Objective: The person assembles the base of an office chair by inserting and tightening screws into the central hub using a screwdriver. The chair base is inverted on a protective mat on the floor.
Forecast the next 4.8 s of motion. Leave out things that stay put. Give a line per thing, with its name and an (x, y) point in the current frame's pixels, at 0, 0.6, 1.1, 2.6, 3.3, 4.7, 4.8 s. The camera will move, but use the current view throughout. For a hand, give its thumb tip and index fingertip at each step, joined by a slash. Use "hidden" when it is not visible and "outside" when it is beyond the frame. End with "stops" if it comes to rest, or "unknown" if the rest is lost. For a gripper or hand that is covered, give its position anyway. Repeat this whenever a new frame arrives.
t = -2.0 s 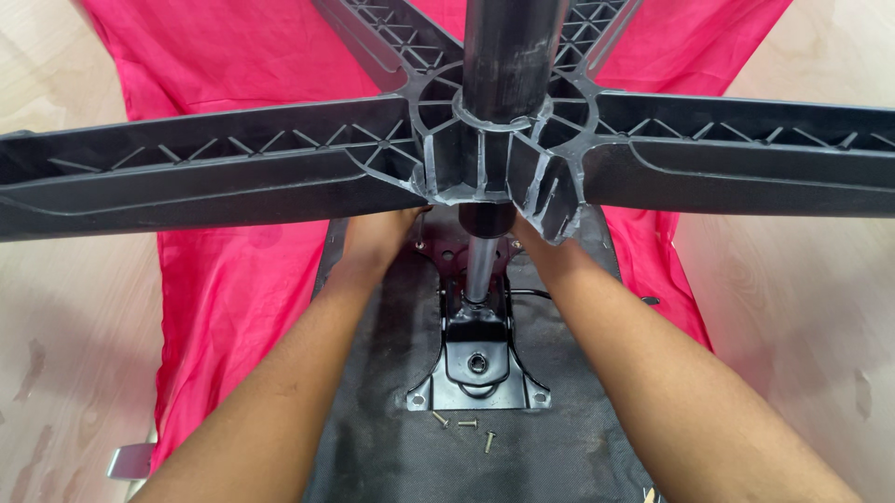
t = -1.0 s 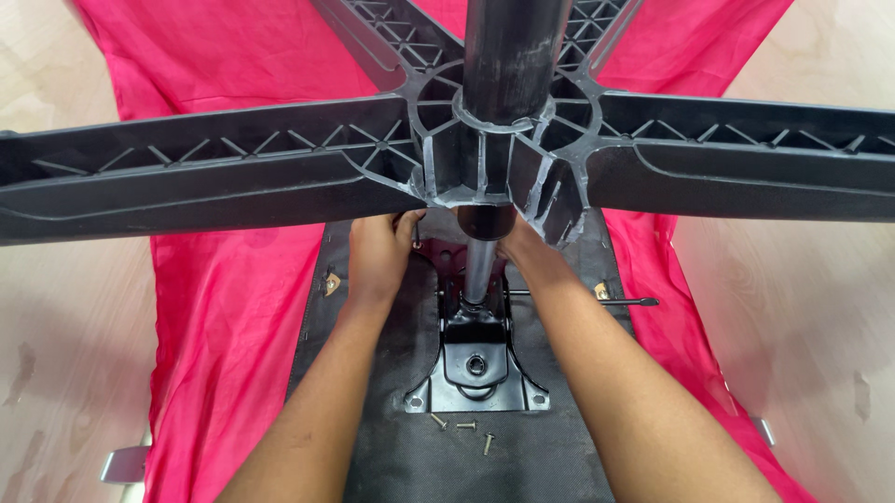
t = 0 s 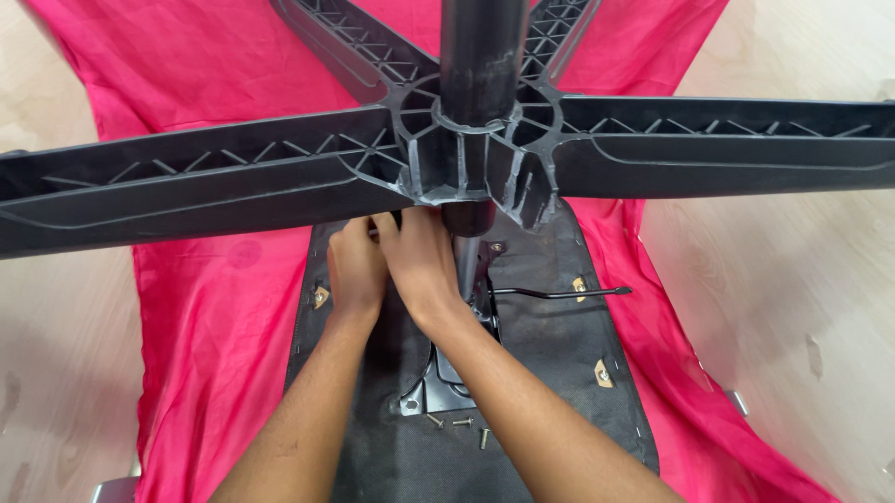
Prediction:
left hand: (387, 213)/(384, 219) (398, 217)/(389, 215) (399, 230)/(395, 216) (399, 222)/(399, 205) stops
right hand: (381, 207)/(391, 214) (389, 208)/(388, 215) (402, 204)/(405, 210) (397, 201)/(395, 216) (400, 196)/(399, 207) (396, 200)/(396, 204) (398, 204)/(402, 208)

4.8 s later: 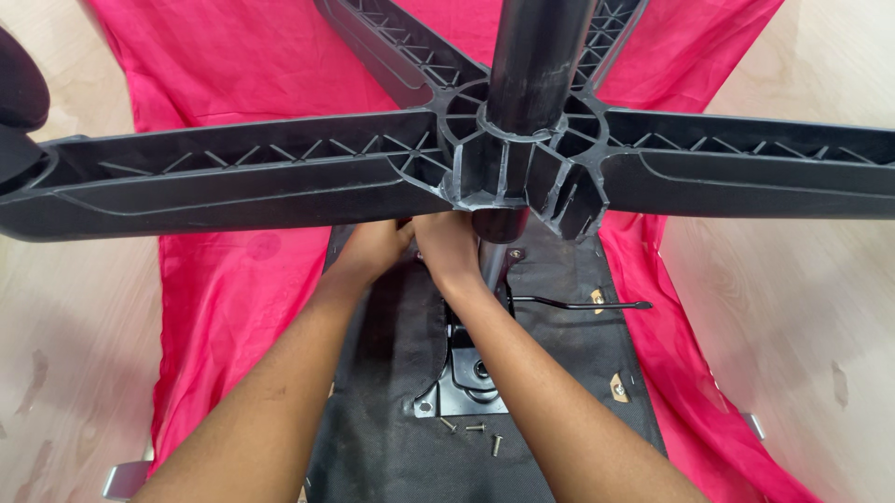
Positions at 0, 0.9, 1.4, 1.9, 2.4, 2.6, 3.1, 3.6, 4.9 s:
left hand: (422, 220)/(421, 201) (415, 213)/(405, 209) (419, 214)/(413, 206) (421, 213)/(421, 205) (426, 217)/(425, 207) (419, 211)/(407, 206) (416, 246)/(418, 225) (414, 255)/(410, 247) (421, 244)/(419, 236)
right hand: (420, 204)/(422, 209) (422, 207)/(422, 219) (420, 208)/(419, 212) (419, 202)/(416, 213) (419, 204)/(419, 217) (419, 207)/(418, 218) (427, 203)/(425, 204) (466, 286)/(475, 257) (466, 243)/(482, 228)

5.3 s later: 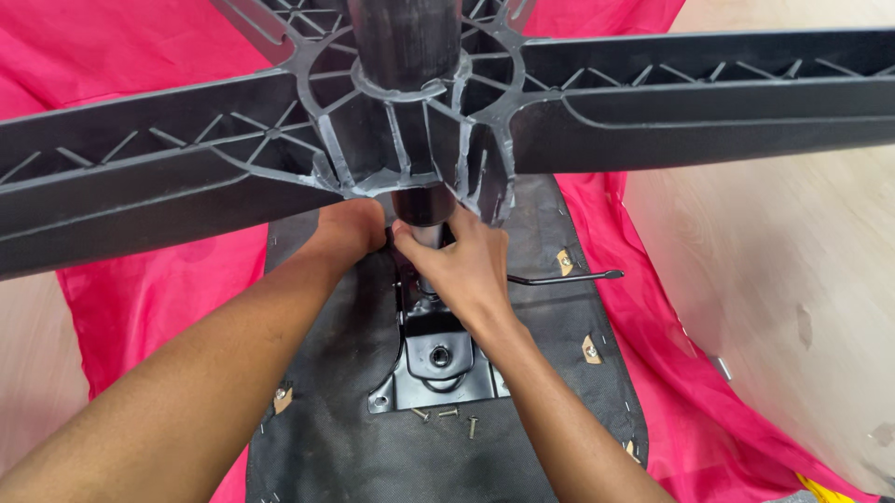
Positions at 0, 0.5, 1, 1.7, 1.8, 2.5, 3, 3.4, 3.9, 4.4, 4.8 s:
black-handled screwdriver: hidden hidden hidden hidden hidden (494, 262) (436, 228) (401, 209) (398, 205) (390, 207) (384, 209)
left hand: (377, 233)/(369, 228) (379, 220)/(371, 188) (375, 224)/(379, 219) (402, 207)/(398, 202) (403, 207)/(400, 198) (375, 230)/(367, 228) (391, 257)/(376, 223) (394, 272)/(378, 230) (396, 280)/(372, 234) (393, 280)/(370, 233) (379, 243)/(360, 215)
right hand: (393, 228)/(418, 214) (397, 230)/(419, 211) (397, 228)/(419, 207) (394, 228)/(420, 215) (394, 228)/(419, 216) (492, 191)/(488, 185) (469, 171)/(461, 147) (441, 189)/(432, 190) (440, 191)/(430, 183) (428, 180)/(421, 184) (425, 165)/(413, 167)

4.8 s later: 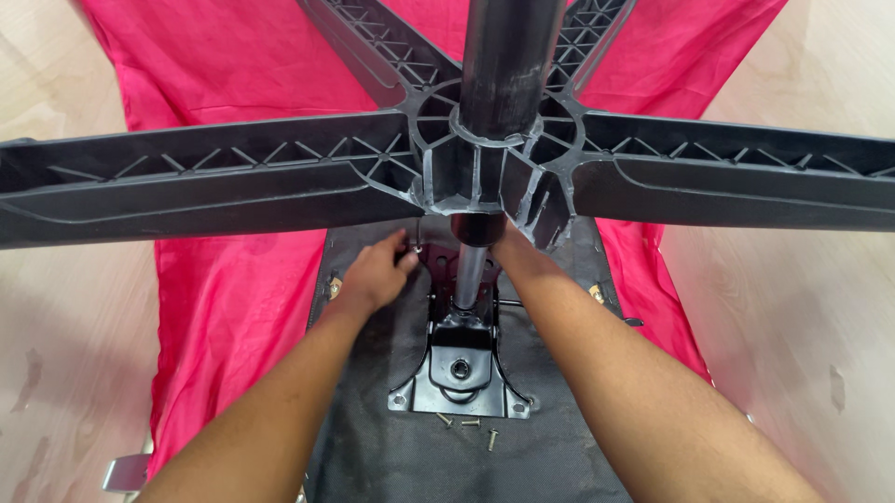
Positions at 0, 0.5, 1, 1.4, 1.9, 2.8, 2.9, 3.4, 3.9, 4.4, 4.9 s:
left hand: (415, 256)/(400, 229) (423, 218)/(417, 211) (430, 216)/(410, 212) (424, 209)/(420, 204) (431, 199)/(425, 194) (432, 209)/(419, 205) (429, 199)/(418, 194) (428, 203)/(413, 197) (418, 199)/(409, 196) (430, 214)/(410, 201) (432, 219)/(411, 205)
right hand: (460, 191)/(449, 191) (458, 181)/(446, 182) (459, 178)/(446, 178) (488, 169)/(475, 167) (496, 163)/(482, 161) (478, 174)/(465, 173) (490, 169)/(477, 168) (490, 172)/(477, 171) (472, 183)/(459, 183) (470, 186)/(455, 186) (457, 208)/(449, 201)

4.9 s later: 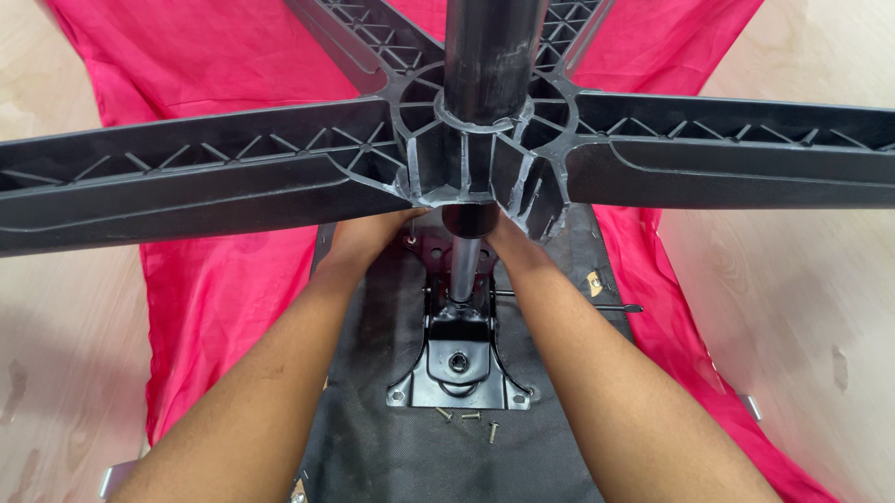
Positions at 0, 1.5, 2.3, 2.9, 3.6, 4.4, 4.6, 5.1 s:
black-handled screwdriver: (411, 222) (565, 205) (516, 390) stops
silver screw: (411, 240) (409, 238) (407, 236) hidden hidden hidden hidden (393, 231)
left hand: (424, 211)/(402, 197) (406, 241)/(400, 233) (407, 237)/(392, 240) (406, 226)/(383, 229) (410, 228)/(386, 219) (404, 238)/(396, 230) (407, 230)/(392, 227) (386, 225)/(374, 236)
right hand: (451, 199)/(444, 193) (580, 195)/(578, 187) (524, 315)/(494, 325) (513, 316)/(485, 330) (512, 316)/(487, 331) stops

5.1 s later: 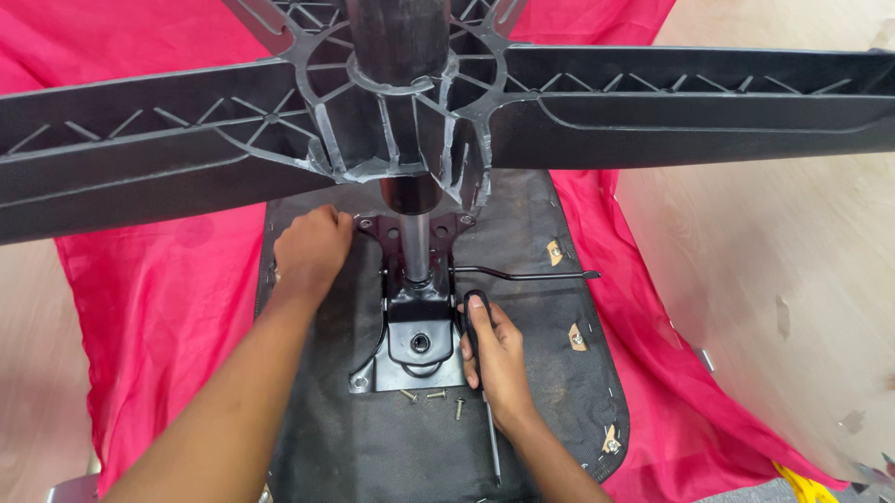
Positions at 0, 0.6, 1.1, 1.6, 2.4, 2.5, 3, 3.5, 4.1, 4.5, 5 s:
black-handled screwdriver: (484, 373) (487, 341) (483, 354) (481, 358) (489, 351) stops
silver screw: (352, 219) (395, 375) stops
left hand: (345, 213)/(334, 225) (387, 369)/(374, 365) (374, 352)/(368, 340) (374, 358)/(375, 336) (348, 344)/(310, 318) (334, 339)/(287, 320) (331, 348)/(276, 329) (333, 354)/(278, 334) (356, 361)/(334, 331) (373, 368)/(372, 347) (377, 368)/(376, 348)
right hand: (478, 299)/(456, 312) (456, 337)/(476, 314) (463, 348)/(474, 333) (465, 347)/(471, 328) (461, 345)/(488, 323) (461, 344)/(492, 321) (465, 343)/(491, 322) (467, 346)/(494, 324) (466, 345)/(497, 320) (466, 346)/(497, 322) (470, 348)/(498, 328)

